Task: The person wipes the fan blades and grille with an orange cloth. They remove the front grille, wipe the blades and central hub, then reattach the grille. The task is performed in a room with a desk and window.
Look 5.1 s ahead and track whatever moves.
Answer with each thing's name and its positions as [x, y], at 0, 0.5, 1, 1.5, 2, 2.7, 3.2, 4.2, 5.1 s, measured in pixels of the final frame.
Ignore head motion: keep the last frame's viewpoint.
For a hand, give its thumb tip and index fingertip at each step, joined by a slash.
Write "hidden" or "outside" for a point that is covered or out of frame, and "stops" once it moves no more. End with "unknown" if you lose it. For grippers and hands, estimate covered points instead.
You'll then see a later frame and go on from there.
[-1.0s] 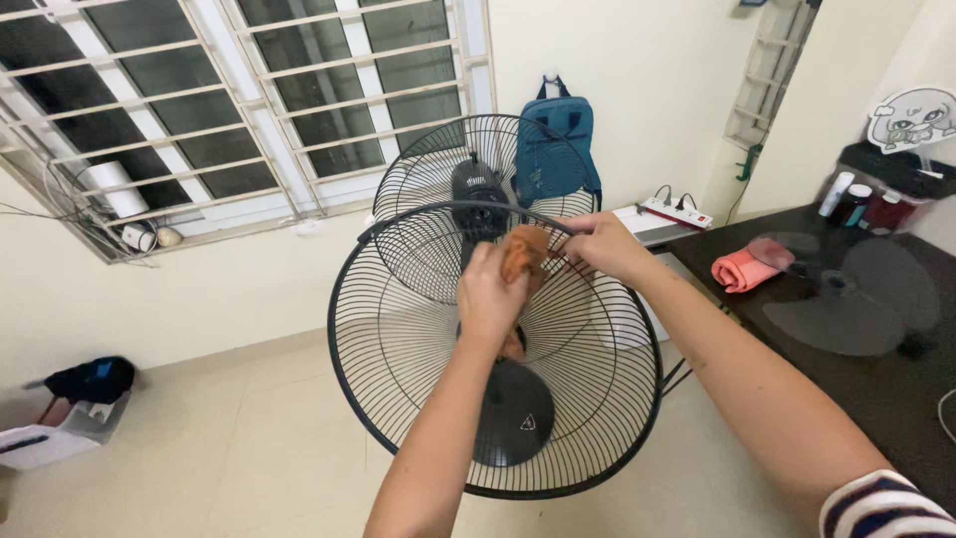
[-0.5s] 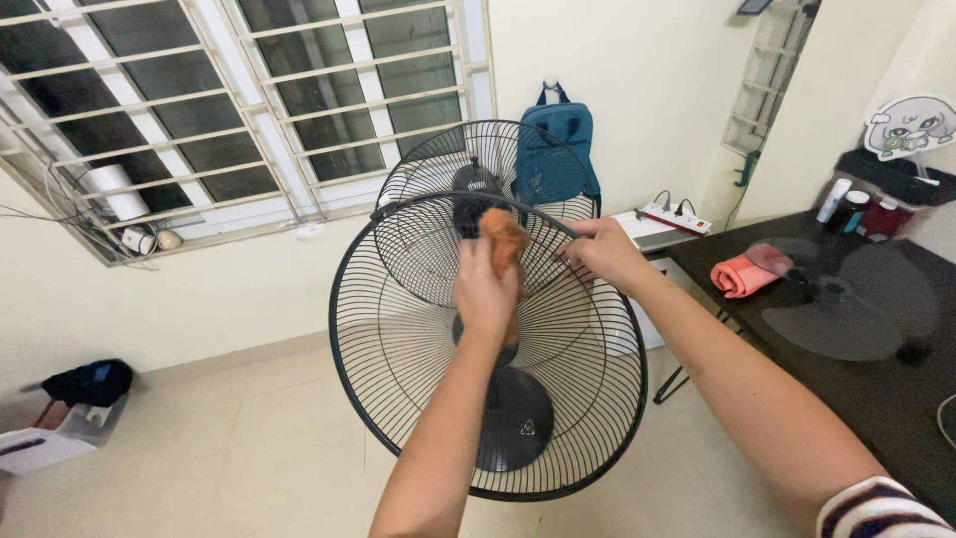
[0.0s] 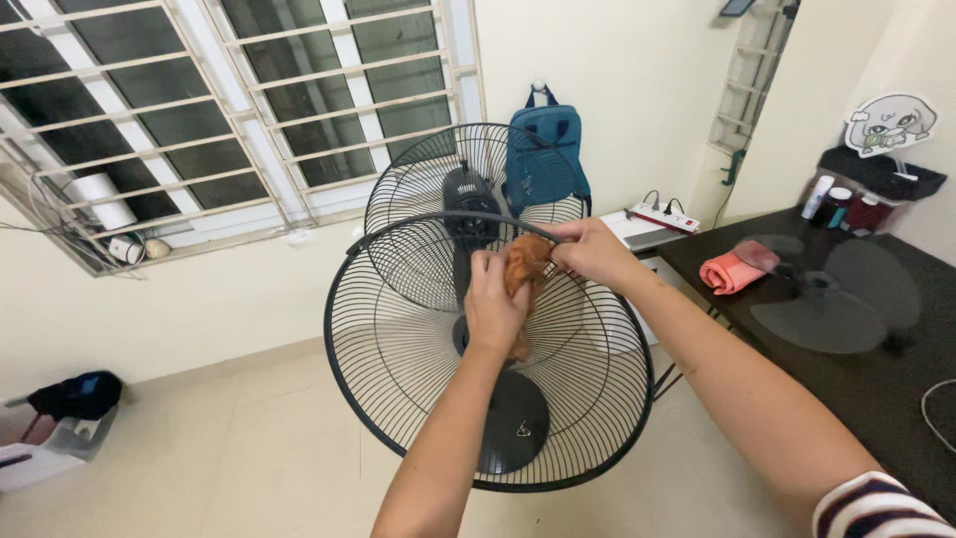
black wire front fan grille: [487, 348] [484, 353] [483, 352] [492, 351] [485, 337] [486, 335] [481, 345] [484, 325] [486, 314]
dirty orange cloth: [524, 265] [448, 262] [513, 263] [436, 283] [442, 283] [491, 263] [445, 232] [513, 250] [505, 257]
left hand: [523, 279]/[505, 256] [444, 253]/[415, 240] [517, 272]/[497, 245] [401, 239]/[401, 235] [388, 216]/[421, 219] [477, 190]/[489, 203] [458, 233]/[436, 224] [513, 268]/[502, 247] [507, 269]/[492, 246]
right hand: [557, 258]/[530, 232] [556, 257]/[534, 247] [553, 259]/[529, 238] [572, 259]/[551, 238] [575, 273]/[548, 252] [553, 237]/[531, 206] [564, 246]/[545, 240] [576, 242]/[554, 228] [577, 233]/[557, 219]

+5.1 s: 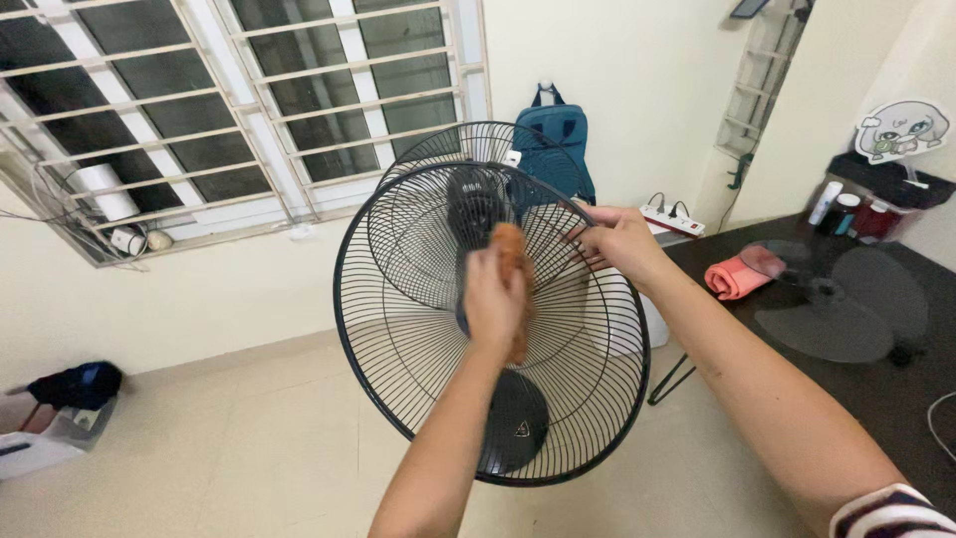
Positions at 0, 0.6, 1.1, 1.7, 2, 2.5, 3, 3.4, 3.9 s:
black wire front fan grille: [490, 320] [492, 323] [492, 319] [507, 343] [499, 338] [472, 290] [489, 346] [494, 351] [511, 339]
dirty orange cloth: [511, 262] [430, 282] [571, 272] [446, 283] [441, 266] [458, 243] [543, 207] [547, 257] [500, 230]
left hand: [513, 275]/[498, 251] [421, 266]/[393, 252] [577, 281]/[563, 244] [416, 245]/[405, 246] [390, 192]/[417, 201] [391, 170]/[424, 176] [549, 241]/[552, 197] [527, 297]/[549, 273] [488, 263]/[502, 227]
right hand: [585, 240]/[566, 224] [589, 240]/[566, 221] [580, 238]/[559, 215] [591, 263]/[570, 235] [595, 272]/[566, 231] [577, 256]/[553, 214] [587, 247]/[569, 235] [590, 246]/[572, 241] [583, 243]/[558, 224]

